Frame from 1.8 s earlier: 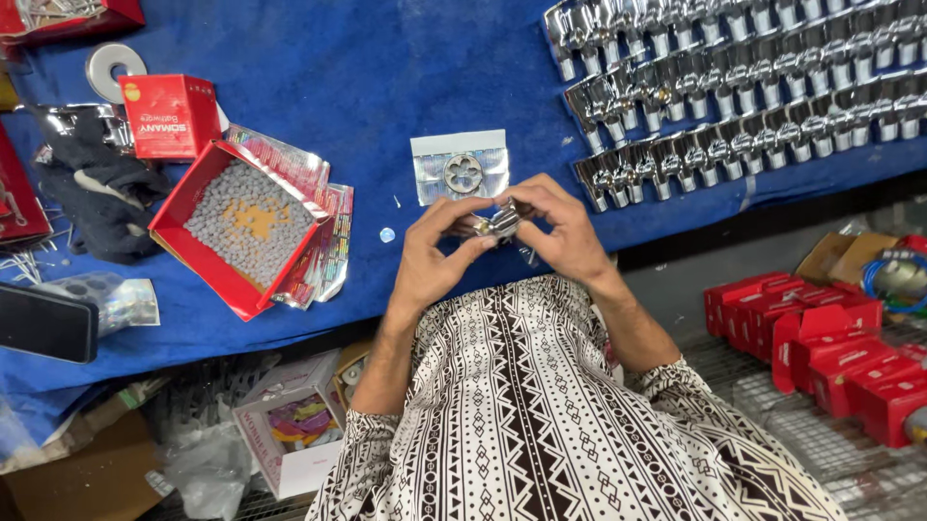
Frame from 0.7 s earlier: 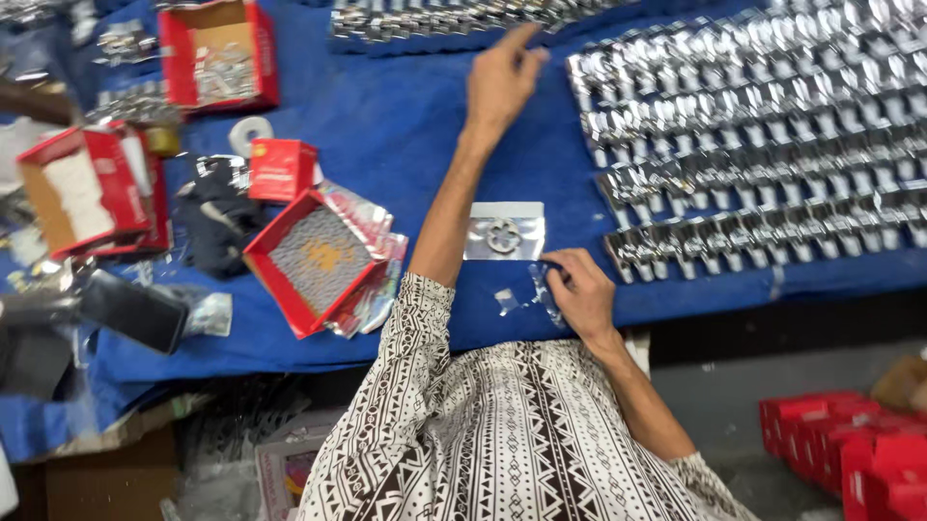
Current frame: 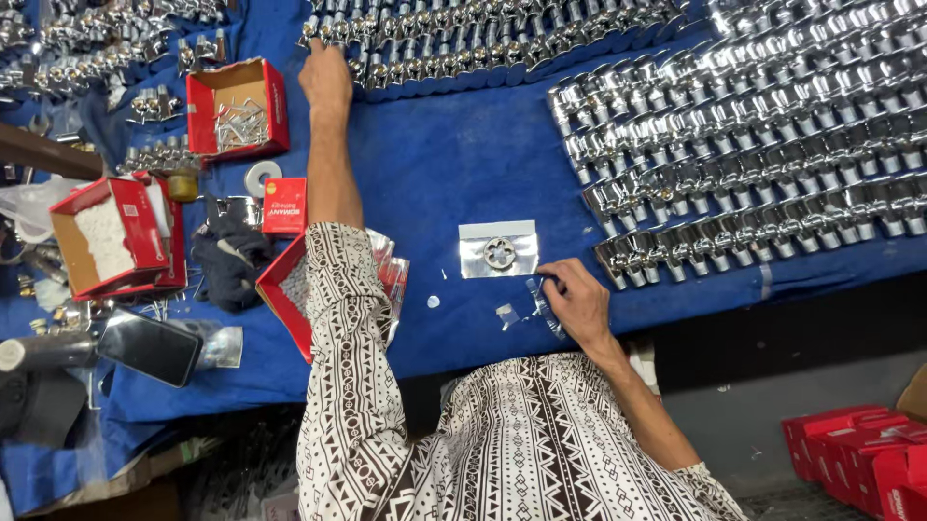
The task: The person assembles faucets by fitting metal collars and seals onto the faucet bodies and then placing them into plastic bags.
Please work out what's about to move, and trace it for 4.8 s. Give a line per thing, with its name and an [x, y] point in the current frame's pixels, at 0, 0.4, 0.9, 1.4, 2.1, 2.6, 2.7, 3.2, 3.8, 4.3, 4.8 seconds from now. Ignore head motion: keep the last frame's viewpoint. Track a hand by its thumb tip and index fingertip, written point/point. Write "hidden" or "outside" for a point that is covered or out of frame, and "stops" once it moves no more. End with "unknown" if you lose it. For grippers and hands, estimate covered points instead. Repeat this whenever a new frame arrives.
chrome faucet: [311, 36] [270, 41] [504, 291] [523, 309] [505, 295] [499, 281] [500, 284] [520, 280] [523, 276] [516, 271] [514, 284]
left hand: [335, 50]/[338, 49] [267, 43]/[250, 39] [492, 284]/[480, 276] [509, 318]/[507, 296] [483, 290]/[498, 291] [318, 291]/[315, 281] [325, 289]/[325, 283] [316, 290]/[313, 286] [493, 290]/[492, 277] [507, 288]/[502, 275] [503, 304]/[510, 274]
right hand: [546, 278]/[541, 267] [565, 269]/[556, 260] [522, 306]/[519, 272] [535, 297]/[530, 299] [503, 316]/[501, 289] [501, 305]/[498, 280] [503, 306]/[496, 281] [519, 302]/[517, 275] [523, 302]/[525, 271] [515, 297]/[524, 273] [506, 307]/[522, 282]

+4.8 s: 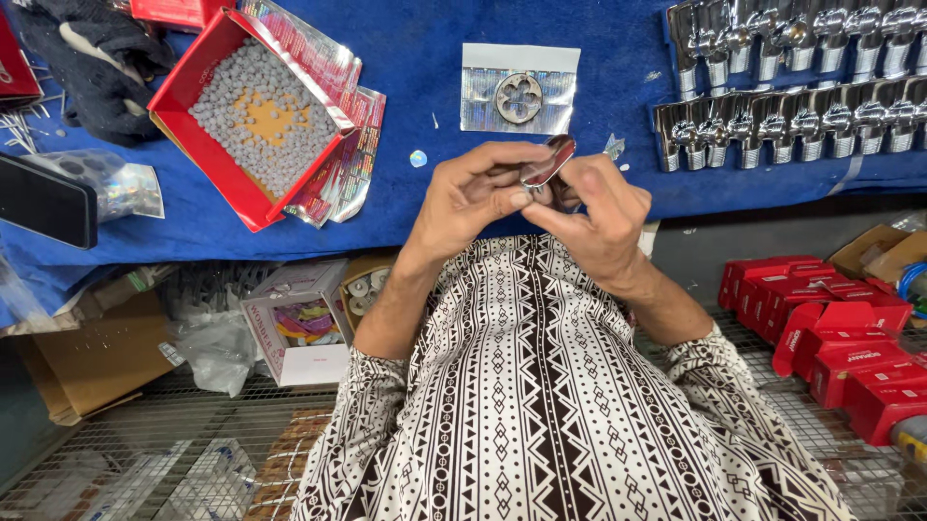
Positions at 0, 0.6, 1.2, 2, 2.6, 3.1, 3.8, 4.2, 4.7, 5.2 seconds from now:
chrome faucet: [545, 168] [531, 161] [392, 29] stops
round metal threading die: [519, 97] [519, 97] [519, 95] [603, 57] stops
holographic sticker sheet: [519, 88] [519, 88] [519, 88] [528, 94] [486, 79] [472, 108] [483, 109] [496, 118] [508, 124] [503, 118]
left hand: [524, 196]/[538, 149] [518, 193]/[510, 117] [398, 60]/[373, 46] [473, 89]/[459, 86] [449, 132]/[431, 120] [428, 129]/[418, 122] [435, 127]/[422, 118] [442, 130]/[422, 124] [456, 141]/[459, 128] [470, 147]/[468, 115]
right hand: [524, 195]/[555, 164] [527, 193]/[541, 152] [522, 117]/[535, 62] [592, 78]/[604, 31] [565, 105]/[570, 71] [525, 113]/[529, 82] [529, 126]/[531, 115] [542, 130]/[536, 91] [544, 138]/[543, 71] [539, 142]/[533, 85]

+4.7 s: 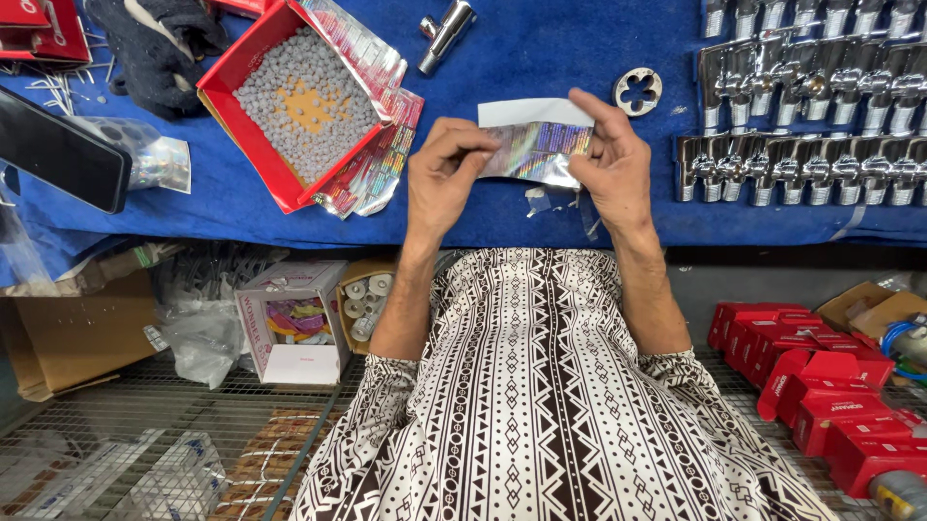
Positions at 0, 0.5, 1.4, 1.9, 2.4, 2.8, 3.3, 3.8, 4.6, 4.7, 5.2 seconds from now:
holographic sticker sheet: [535, 142] [529, 137] [540, 132] [540, 151] [540, 189] [541, 192] [542, 187] [549, 184] [545, 166] [543, 167] [534, 131]
left hand: [488, 151]/[493, 139] [501, 158]/[502, 128] [510, 156]/[505, 142] [514, 169]/[508, 152] [522, 166]/[519, 152] [524, 170]/[521, 151] [538, 177]/[534, 155] [540, 169]/[541, 158] [517, 151]/[513, 132] [517, 147]/[513, 131] [508, 107]/[500, 95]
right hand: [570, 159]/[577, 97] [565, 162]/[567, 108] [567, 149]/[573, 134] [573, 164]/[578, 155] [567, 158]/[573, 154] [570, 155]/[578, 160] [565, 167]/[573, 159] [564, 163]/[571, 159] [587, 138]/[587, 136] [586, 133]/[586, 136] [608, 110]/[637, 53]

